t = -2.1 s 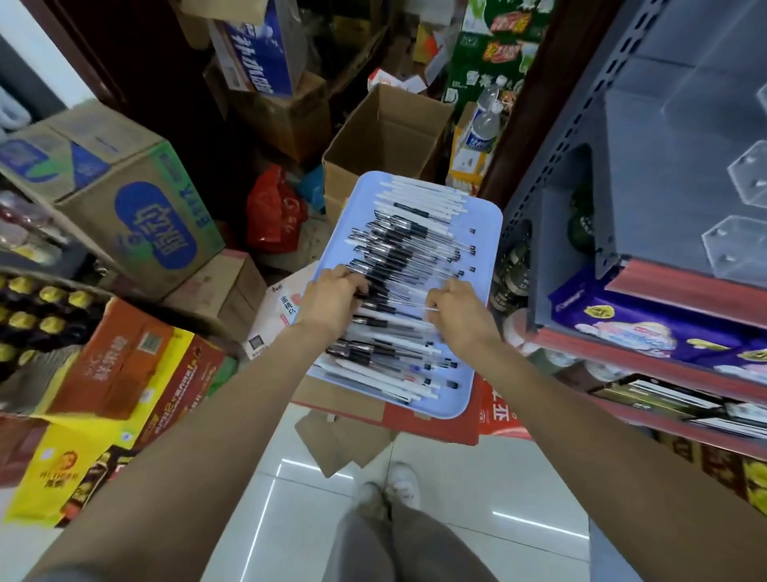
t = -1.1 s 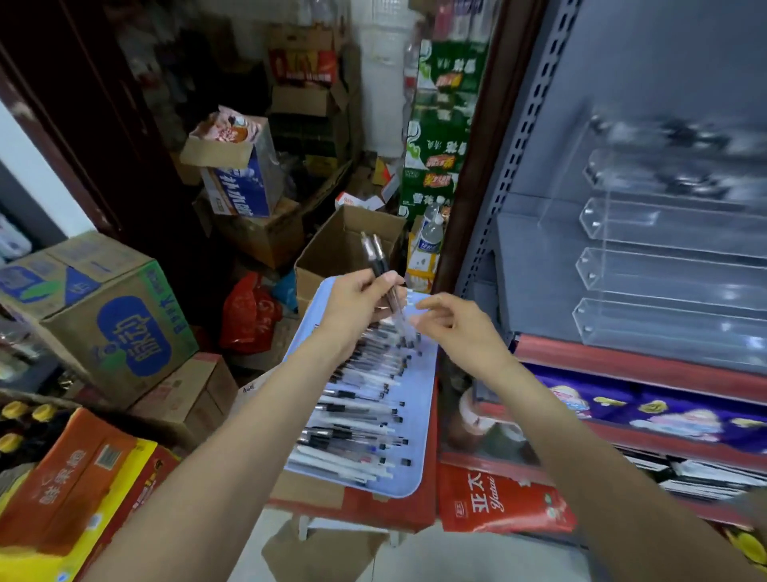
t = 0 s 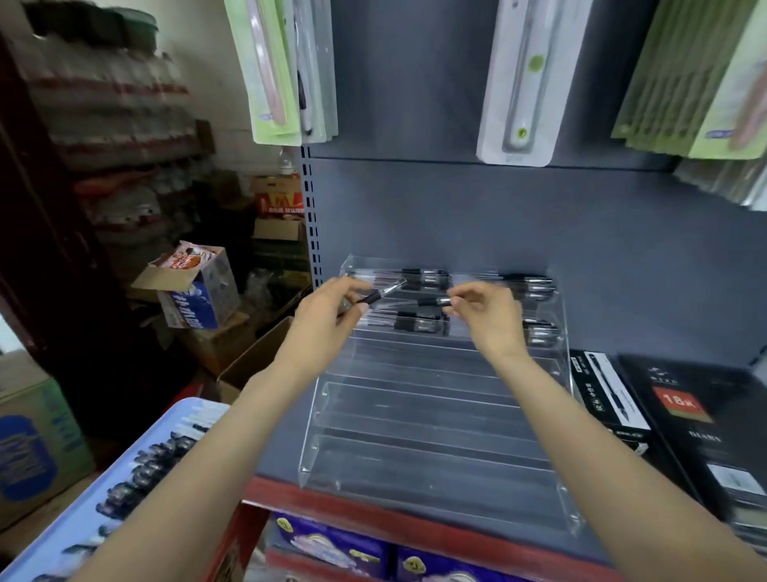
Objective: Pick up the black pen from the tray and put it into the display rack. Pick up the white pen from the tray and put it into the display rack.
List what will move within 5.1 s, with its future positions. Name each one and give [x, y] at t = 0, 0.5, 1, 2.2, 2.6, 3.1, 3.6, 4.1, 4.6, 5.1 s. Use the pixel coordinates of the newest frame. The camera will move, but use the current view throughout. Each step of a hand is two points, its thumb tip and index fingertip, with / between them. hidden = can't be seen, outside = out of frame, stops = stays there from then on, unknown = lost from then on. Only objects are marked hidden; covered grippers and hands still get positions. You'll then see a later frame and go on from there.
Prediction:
black gel pen: [413, 302] [399, 314] hidden hidden hidden hidden hidden hidden hidden hidden
black gel pen: [373, 296] [367, 296] [392, 304] [370, 313] hidden hidden hidden hidden hidden hidden
black gel pen: hidden hidden hidden hidden hidden hidden hidden hidden [113, 521] [165, 398]
translucent white pen: hidden hidden hidden hidden hidden hidden [123, 548] [119, 539] [56, 525] [96, 451]
left hand: [364, 300]/[373, 280] [356, 300]/[365, 287] [377, 301]/[386, 288] [333, 323]/[339, 304] [163, 436]/[173, 428] [69, 565]/[93, 540] [82, 546]/[96, 535] [84, 543]/[83, 539] [42, 514]/[42, 518] [95, 374]/[110, 373]
right hand: [455, 298]/[447, 294] [435, 304]/[429, 304] [426, 299]/[419, 295] [389, 312]/[376, 308] [213, 422]/[201, 419] [141, 555]/[155, 529] [161, 551]/[168, 542] [158, 536]/[166, 535] [157, 527]/[146, 557] [183, 442]/[167, 455]

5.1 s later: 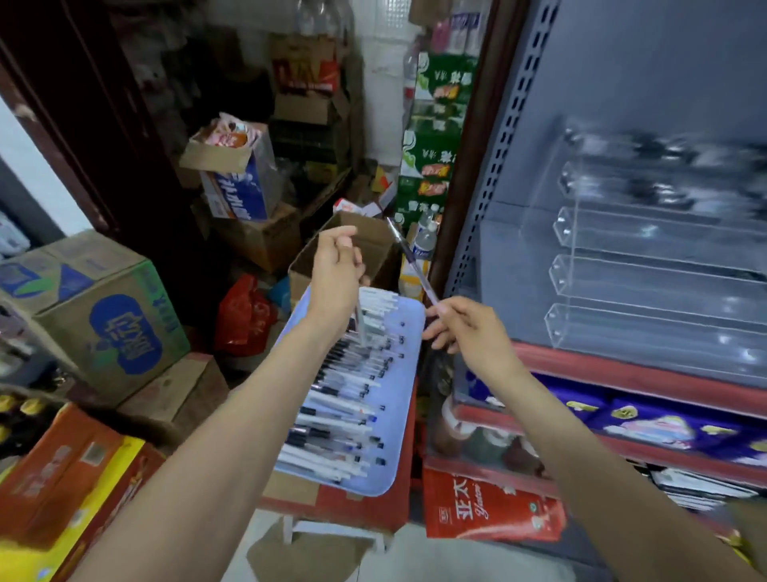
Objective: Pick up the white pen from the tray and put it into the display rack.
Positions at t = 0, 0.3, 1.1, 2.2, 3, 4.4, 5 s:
black gel pen: [413, 264] [526, 231] [672, 168] hidden hidden hidden hidden
translucent white pen: [358, 312] [511, 205] [629, 118] [684, 247] [635, 281] [621, 299] [621, 299]
left hand: [343, 236]/[359, 234] [538, 201]/[529, 225] [630, 156]/[641, 110] [665, 250]/[665, 239] [604, 281]/[610, 255] [316, 356]/[319, 350] [289, 391]/[308, 372]
right hand: [441, 306]/[426, 318] [531, 278]/[531, 284] [719, 158]/[722, 159] [705, 245]/[718, 246] [683, 275]/[674, 277] [378, 350]/[365, 343] [350, 385]/[348, 378]

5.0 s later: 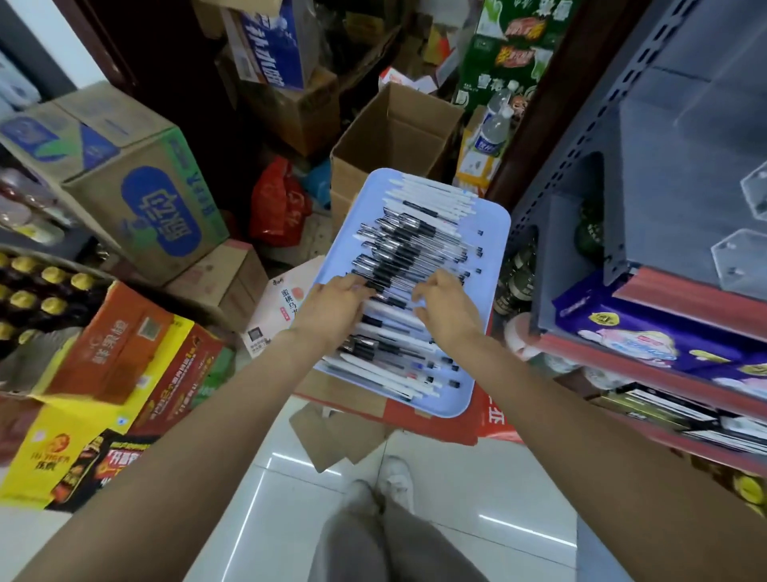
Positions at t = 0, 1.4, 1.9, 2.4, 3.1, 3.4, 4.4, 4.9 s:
black gel pen: hidden [507, 200] outside outside outside hidden hidden hidden
black gel pen: hidden [490, 160] outside outside outside outside outside outside
left hand: [353, 300]/[373, 281] [496, 164]/[520, 172] outside outside outside outside outside outside
right hand: [421, 301]/[417, 291] [514, 220]/[504, 235] outside outside outside outside outside outside

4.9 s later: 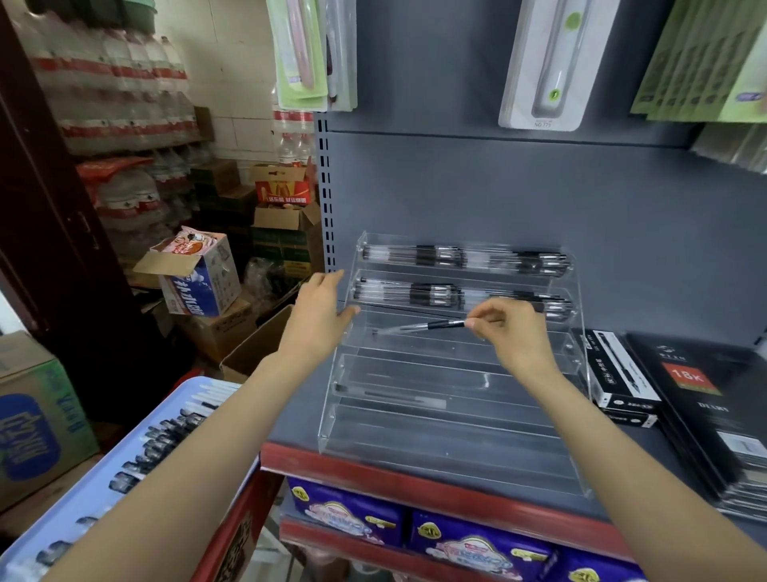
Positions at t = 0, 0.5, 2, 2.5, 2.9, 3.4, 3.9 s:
black gel pen: [425, 326] [409, 330] [353, 334] stops
black gel pen: hidden hidden hidden hidden hidden [151, 447] [164, 359]
black gel pen: hidden hidden hidden hidden [155, 468] [107, 436] [160, 314]
left hand: [356, 303]/[343, 266] [358, 312]/[367, 289] [118, 432]/[127, 429] [133, 474]/[157, 447] [134, 465]/[140, 459] [103, 423]/[100, 430] [157, 314]/[167, 333]
right hand: [465, 319]/[466, 321] [442, 329]/[439, 326] [161, 432]/[170, 429] [193, 465]/[194, 459] [201, 463]/[197, 459] [169, 440]/[174, 440] [153, 364]/[160, 367]

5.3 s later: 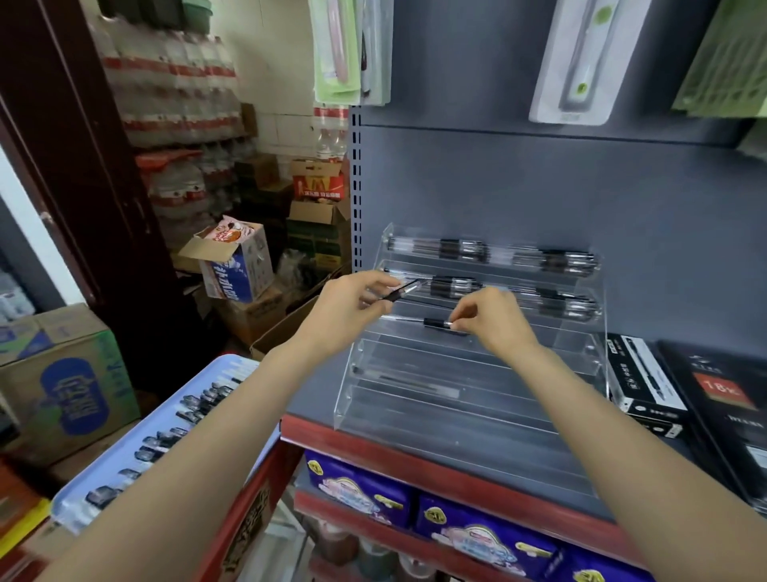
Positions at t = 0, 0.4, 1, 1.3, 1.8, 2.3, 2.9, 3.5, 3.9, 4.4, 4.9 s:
black gel pen: [389, 295] [397, 300] [436, 325] [425, 326] [427, 328] hidden hidden hidden hidden hidden hidden
black gel pen: hidden hidden hidden hidden hidden hidden hidden [205, 426] [203, 425] [184, 379] [339, 327]
black gel pen: hidden hidden hidden hidden hidden hidden hidden hidden [174, 415] [145, 362] [305, 320]
left hand: [389, 299]/[401, 278] [389, 302]/[407, 288] [380, 318]/[398, 299] [390, 327]/[404, 310] [393, 318]/[403, 312] [335, 312]/[341, 304] [155, 410]/[165, 409] [181, 425]/[195, 412] [187, 421]/[188, 414] [181, 367]/[198, 377] [337, 327]/[333, 339]
right hand: [451, 326]/[449, 323] [455, 311]/[447, 308] [481, 315]/[475, 313] [453, 334]/[450, 330] [467, 340]/[456, 335] [379, 315]/[367, 307] [200, 420]/[208, 399] [220, 433]/[226, 433] [220, 433]/[227, 437] [176, 396]/[189, 394] [348, 327]/[342, 320]

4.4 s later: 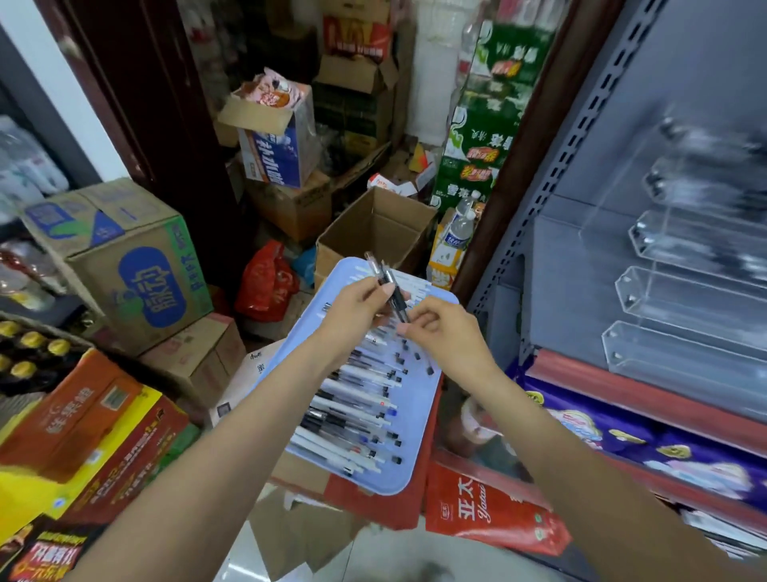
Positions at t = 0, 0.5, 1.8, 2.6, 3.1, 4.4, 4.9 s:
black gel pen: [399, 300] [702, 261] [734, 260] hidden hidden hidden hidden
black gel pen: [382, 282] [748, 259] outside outside outside outside hidden
left hand: [391, 285]/[403, 297] [692, 261]/[667, 274] [759, 231]/[759, 218] outside outside [594, 271]/[593, 261] [329, 342]/[333, 339]
right hand: [397, 320]/[405, 318] [715, 262]/[745, 256] outside/[751, 261] outside outside [649, 282]/[620, 269] [392, 346]/[385, 334]

